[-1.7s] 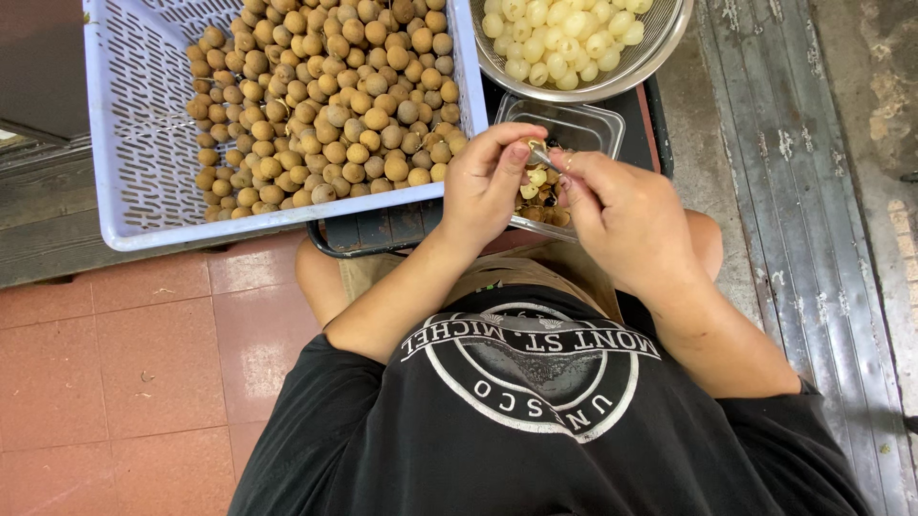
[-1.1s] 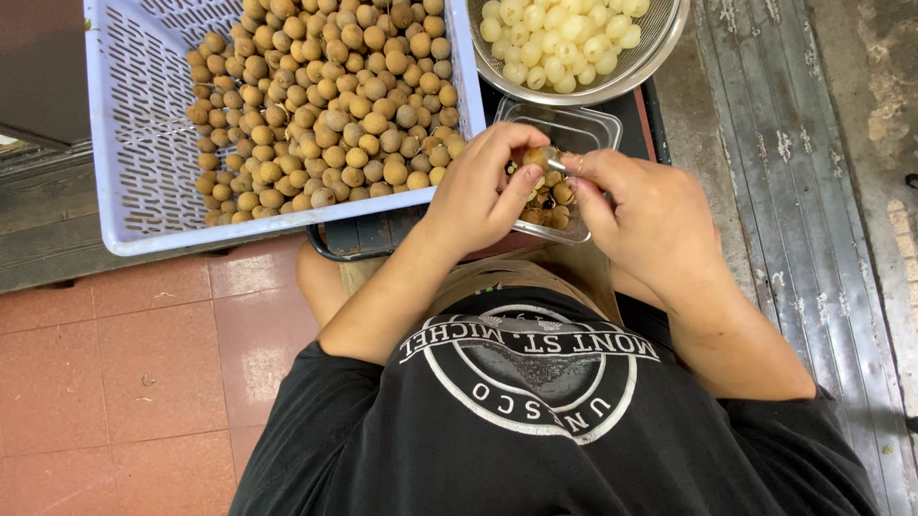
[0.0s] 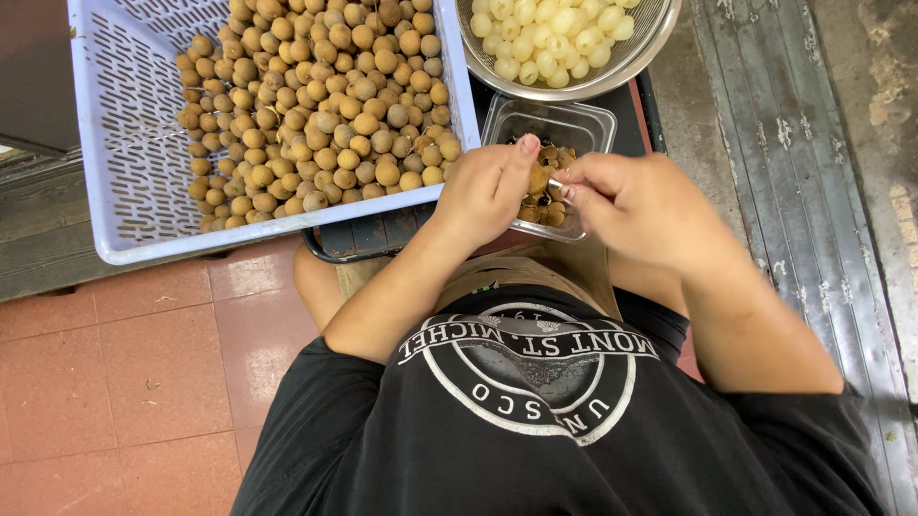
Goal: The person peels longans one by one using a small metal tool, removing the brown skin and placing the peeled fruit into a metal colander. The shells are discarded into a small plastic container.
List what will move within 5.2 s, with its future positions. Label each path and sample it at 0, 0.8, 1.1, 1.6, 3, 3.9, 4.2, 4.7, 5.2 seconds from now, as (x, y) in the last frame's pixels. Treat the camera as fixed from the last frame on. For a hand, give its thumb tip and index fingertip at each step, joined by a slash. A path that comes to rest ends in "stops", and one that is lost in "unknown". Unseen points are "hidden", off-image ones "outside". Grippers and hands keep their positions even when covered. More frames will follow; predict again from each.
small metal peeling tool: (559, 185) (583, 156) (563, 130) (548, 122) (546, 159) (570, 183) (558, 200) (575, 167) (572, 182)
longan fruit: (536, 176) (525, 142) (529, 141) (535, 143) (530, 150) (522, 139) (526, 143) (549, 164) (558, 178)
left hand: (534, 139)/(515, 181) (517, 142)/(516, 138) (526, 152)/(530, 118) (517, 150)/(529, 131) (515, 162)/(519, 151) (516, 153)/(517, 120) (526, 149)/(525, 125) (537, 172)/(545, 156) (540, 194)/(553, 186)
right hand: (570, 192)/(561, 185) (578, 171)/(575, 160) (555, 140)/(554, 120) (549, 141)/(554, 125) (558, 170)/(541, 139) (573, 189)/(562, 173) (556, 206)/(563, 192) (583, 168)/(563, 134) (579, 187)/(555, 166)

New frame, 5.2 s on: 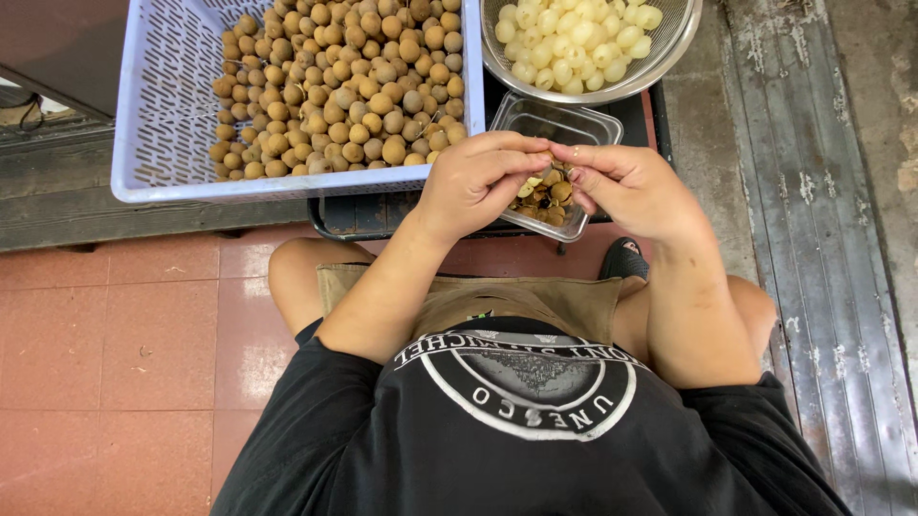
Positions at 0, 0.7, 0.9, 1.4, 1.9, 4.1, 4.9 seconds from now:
small metal peeling tool: (568, 169) (565, 156) (564, 153) (561, 143) (565, 153) hidden (603, 163)
longan fruit: (552, 159) (558, 123) (542, 132) (539, 137) (538, 138) hidden hidden
left hand: (532, 169)/(544, 158) (532, 147)/(534, 118) (553, 155)/(527, 113) (546, 136)/(539, 125) (545, 137)/(543, 119) (418, 97)/(414, 45) (450, 32)/outside
right hand: (574, 175)/(553, 151) (578, 133)/(562, 109) (571, 148)/(561, 117) (565, 146)/(552, 120) (573, 153)/(557, 122) unknown

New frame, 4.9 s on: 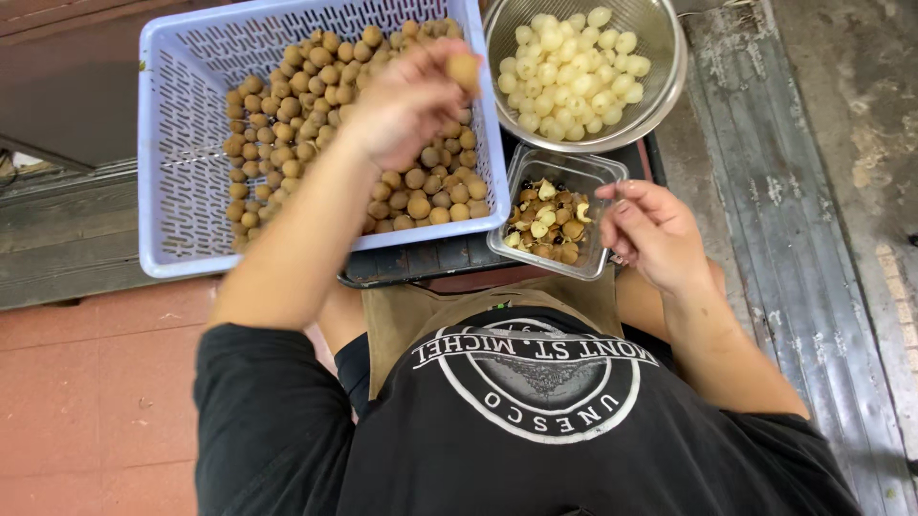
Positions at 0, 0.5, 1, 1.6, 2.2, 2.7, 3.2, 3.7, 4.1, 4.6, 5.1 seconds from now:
small metal peeling tool: (605, 205) (567, 207) (557, 217) (547, 206) (562, 201) (572, 197) (568, 211) (574, 194) (569, 191) (566, 197) (563, 200)
longan fruit: (462, 70) (528, 177) (538, 196) (537, 193) (549, 194) (539, 208) (550, 207) (549, 180) (544, 184) (540, 188) (547, 192)
left hand: (452, 89)/(460, 55) (514, 171)/(538, 157) (530, 185)/(548, 188) (529, 186)/(545, 186) (541, 179)/(543, 187) (534, 186)/(536, 227) (537, 215)/(553, 208) (539, 198)/(550, 161) (541, 204)/(546, 165) (540, 208)/(540, 170) (544, 205)/(550, 171)
right hand: (625, 198)/(606, 185) (575, 217)/(560, 168) (573, 227)/(540, 178) (561, 213)/(537, 174) (558, 207)/(550, 175) (575, 208)/(555, 202) (580, 213)/(569, 199) (591, 215)/(583, 195) (584, 211)/(576, 191) (581, 214)/(576, 195) (577, 220)/(576, 203)

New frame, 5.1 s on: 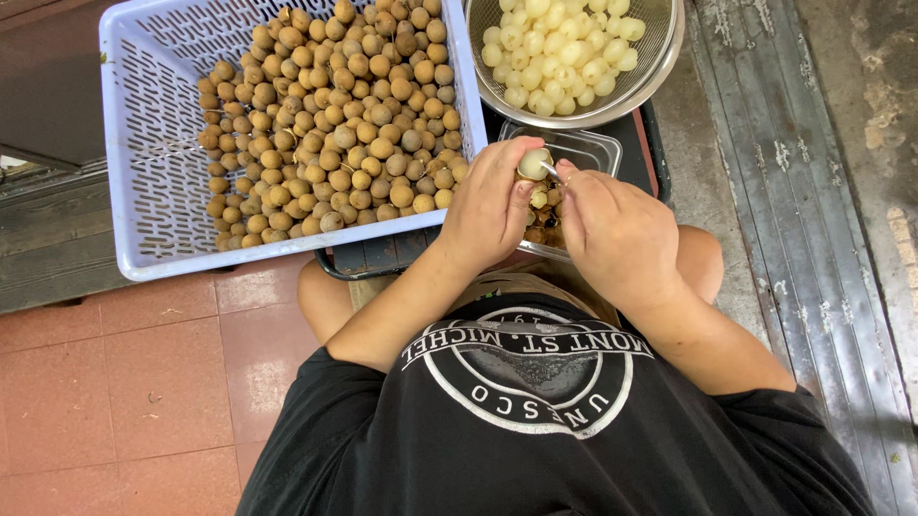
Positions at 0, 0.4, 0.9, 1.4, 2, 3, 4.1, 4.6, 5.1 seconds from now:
small metal peeling tool: (551, 171) (538, 185) (549, 178) (556, 201) (551, 180) (561, 170) (552, 185) hidden hidden
longan fruit: (534, 163) (521, 182) (537, 175) (536, 195) (517, 171) (535, 168) (539, 176) (526, 170) (536, 157)
left hand: (531, 177)/(536, 140) (513, 149)/(532, 185) (529, 158)/(538, 158) (534, 164)/(524, 197) (512, 150)/(515, 173) (520, 172)/(538, 136) (525, 181)/(537, 150) (514, 162)/(519, 156) (516, 156)/(536, 142)
right hand: (567, 192)/(565, 173) (558, 200)/(556, 185) (563, 192)/(561, 178) (565, 206)/(552, 196) (571, 184)/(551, 194) (573, 180)/(554, 144) (558, 191)/(545, 160) (551, 177)/(540, 152) (562, 165)/(553, 146)

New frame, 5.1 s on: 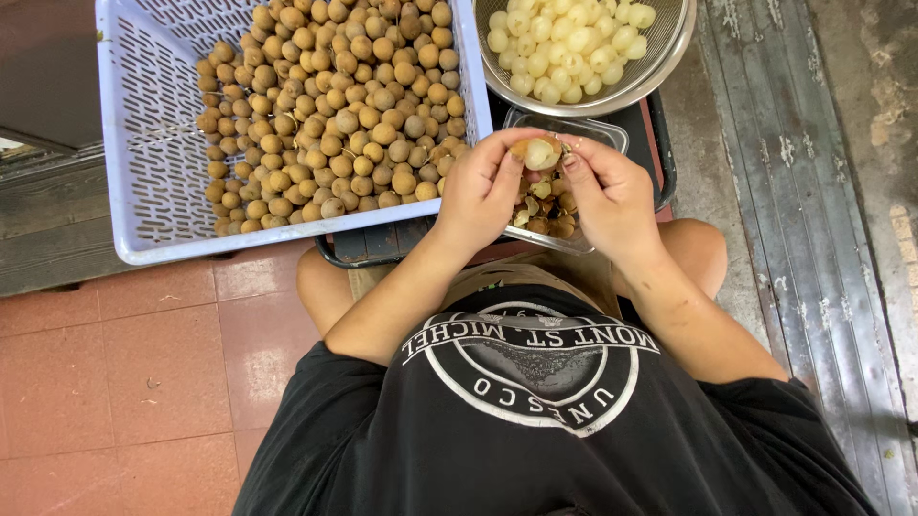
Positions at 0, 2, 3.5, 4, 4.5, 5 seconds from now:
small metal peeling tool: hidden hidden (555, 155) (545, 172) (564, 175) (571, 175)
longan fruit: hidden hidden (534, 145) (524, 164) (536, 169) (534, 157)
right hand: (565, 162)/(556, 142) (595, 114)/(591, 83) (562, 161)/(543, 122) (556, 180)/(536, 148) (572, 184)/(561, 160) (589, 188)/(579, 171)

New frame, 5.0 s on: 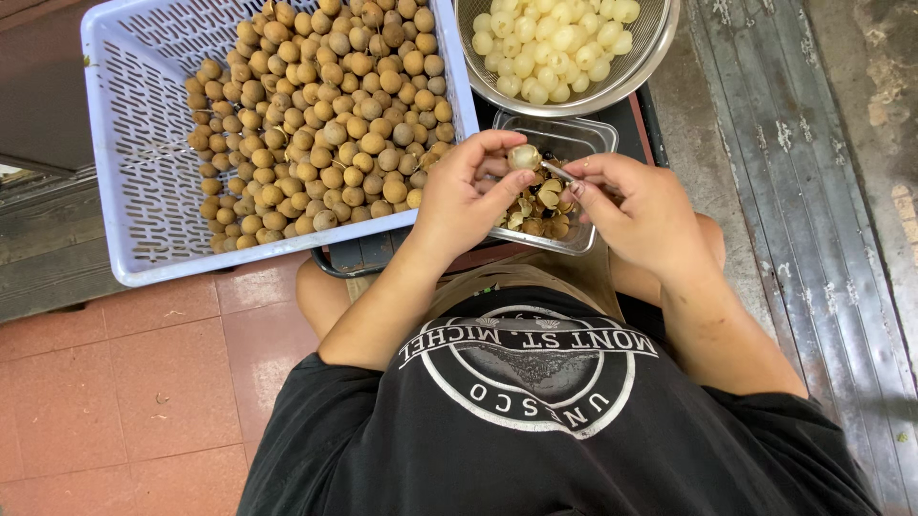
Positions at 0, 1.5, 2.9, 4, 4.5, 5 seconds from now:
small metal peeling tool: (561, 173) (533, 177) (542, 157) (534, 163) (529, 176) (537, 179)
left hand: (528, 176)/(523, 141) (507, 155)/(527, 160) (527, 151)/(540, 131) (507, 154)/(531, 142) (519, 118)/(520, 183) (511, 138)/(512, 183)
right hand: (579, 186)/(569, 170) (550, 198)/(548, 182) (560, 174)/(558, 162) (552, 178)/(552, 169) (553, 187)/(551, 176) (551, 193)/(546, 174)

